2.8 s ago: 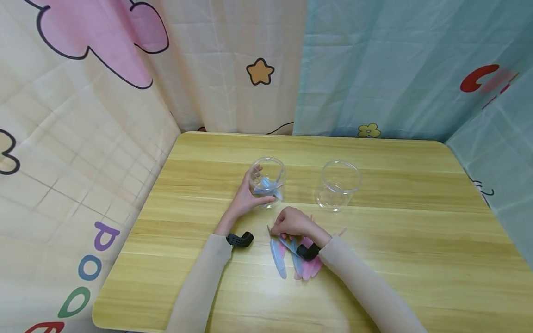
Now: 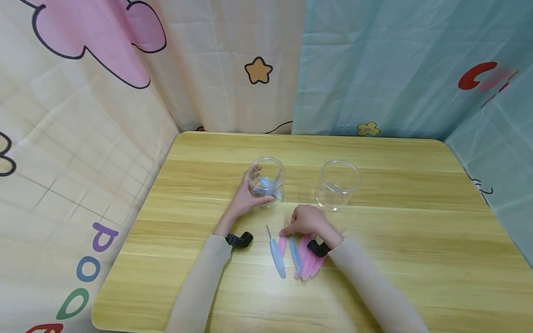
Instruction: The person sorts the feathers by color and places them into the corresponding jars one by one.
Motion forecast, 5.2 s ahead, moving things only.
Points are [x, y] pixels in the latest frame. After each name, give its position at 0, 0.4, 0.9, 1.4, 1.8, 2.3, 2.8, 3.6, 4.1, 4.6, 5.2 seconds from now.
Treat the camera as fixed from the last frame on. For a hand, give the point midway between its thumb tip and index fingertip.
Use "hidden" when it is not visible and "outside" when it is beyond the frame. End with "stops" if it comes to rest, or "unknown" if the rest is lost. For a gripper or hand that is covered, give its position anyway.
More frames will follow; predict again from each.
light blue feather: [295, 253] [294, 252] [294, 248] [283, 208] [282, 177] [273, 170] [268, 185] hidden hidden hidden hidden
light blue feather: [277, 256] [277, 256] [277, 256] [277, 256] [277, 256] [277, 256] [277, 256] [277, 256] [277, 255] [284, 249] [284, 225]
right hand: [288, 234] [285, 236] [283, 231] [284, 185] [293, 161] [284, 154] [277, 164] [270, 229] [268, 239] [267, 241] [269, 208]

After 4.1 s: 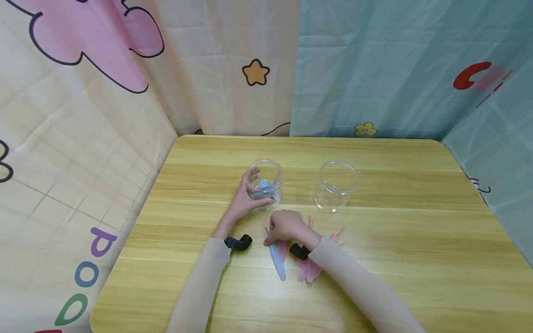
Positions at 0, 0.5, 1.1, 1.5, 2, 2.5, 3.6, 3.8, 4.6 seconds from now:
light blue feather: [277, 258] [284, 251] [283, 228] [275, 189] [271, 170] [265, 186] hidden hidden hidden
right hand: [267, 242] [266, 244] [268, 211] [277, 170] [279, 156] [270, 161] [357, 153] [366, 155] [342, 177]

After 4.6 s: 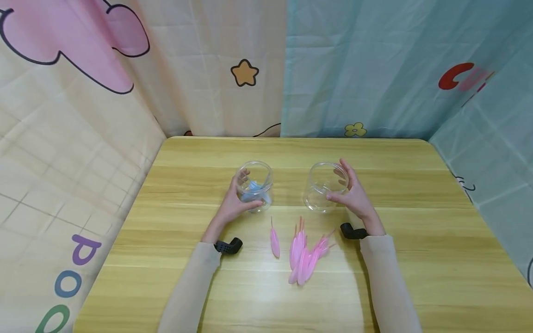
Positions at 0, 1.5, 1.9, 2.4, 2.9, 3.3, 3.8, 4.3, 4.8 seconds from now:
pink feather: hidden hidden [301, 248] [300, 248] [298, 247] [297, 239] [318, 181] [322, 172] [324, 189]
left hand: [251, 185] [281, 202] [300, 230] [301, 228] [302, 228] [302, 214] [314, 156] [319, 155] [311, 188]

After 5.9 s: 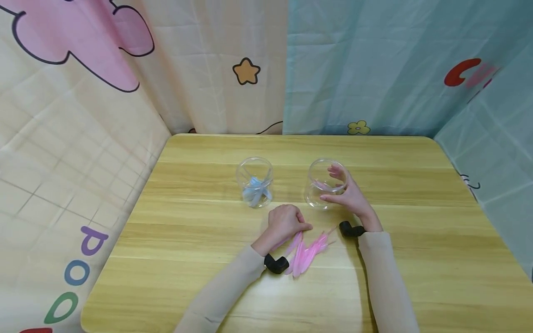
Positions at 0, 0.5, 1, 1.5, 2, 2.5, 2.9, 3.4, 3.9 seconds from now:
pink feather: [293, 245] [290, 241] [288, 242] [285, 243] [297, 232] [322, 172] [323, 174] [321, 187] hidden
left hand: [307, 228] [307, 229] [308, 230] [307, 231] [314, 214] [320, 151] [326, 158] [310, 184] [309, 240]

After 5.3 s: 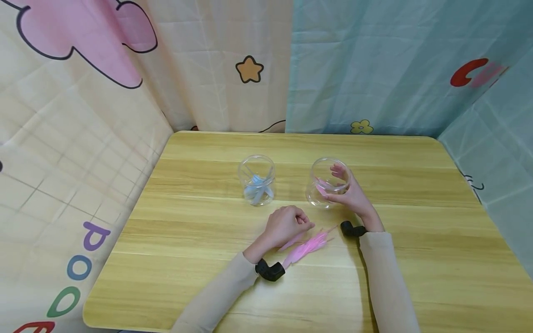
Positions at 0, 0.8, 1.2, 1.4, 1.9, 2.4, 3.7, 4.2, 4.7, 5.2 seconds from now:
pink feather: [293, 241] [326, 169] [331, 168] [324, 187] hidden hidden hidden hidden hidden hidden
pink feather: hidden hidden hidden hidden hidden hidden [298, 241] [304, 229] [329, 178] [324, 187]
left hand: [310, 227] [324, 150] [326, 151] [327, 160] [316, 183] [320, 232] [313, 233] [317, 214] [324, 155] [326, 164]

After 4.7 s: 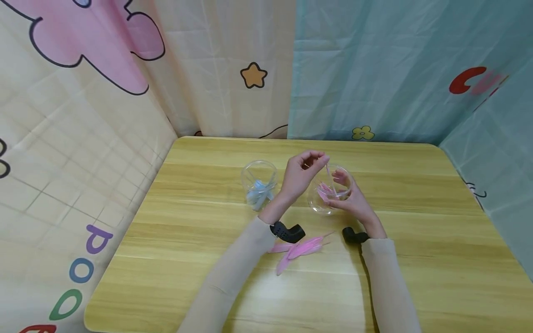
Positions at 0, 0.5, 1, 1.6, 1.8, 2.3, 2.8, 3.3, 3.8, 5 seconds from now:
pink feather: [331, 181] [326, 191] hidden hidden hidden hidden hidden hidden hidden hidden
pink feather: [308, 247] [308, 247] [308, 247] [308, 247] hidden hidden hidden [317, 215] [325, 171] [327, 190]
left hand: [326, 158] [328, 168] [322, 202] [328, 240] [329, 241] [328, 243] [328, 233] [330, 194] [315, 151] [321, 228]

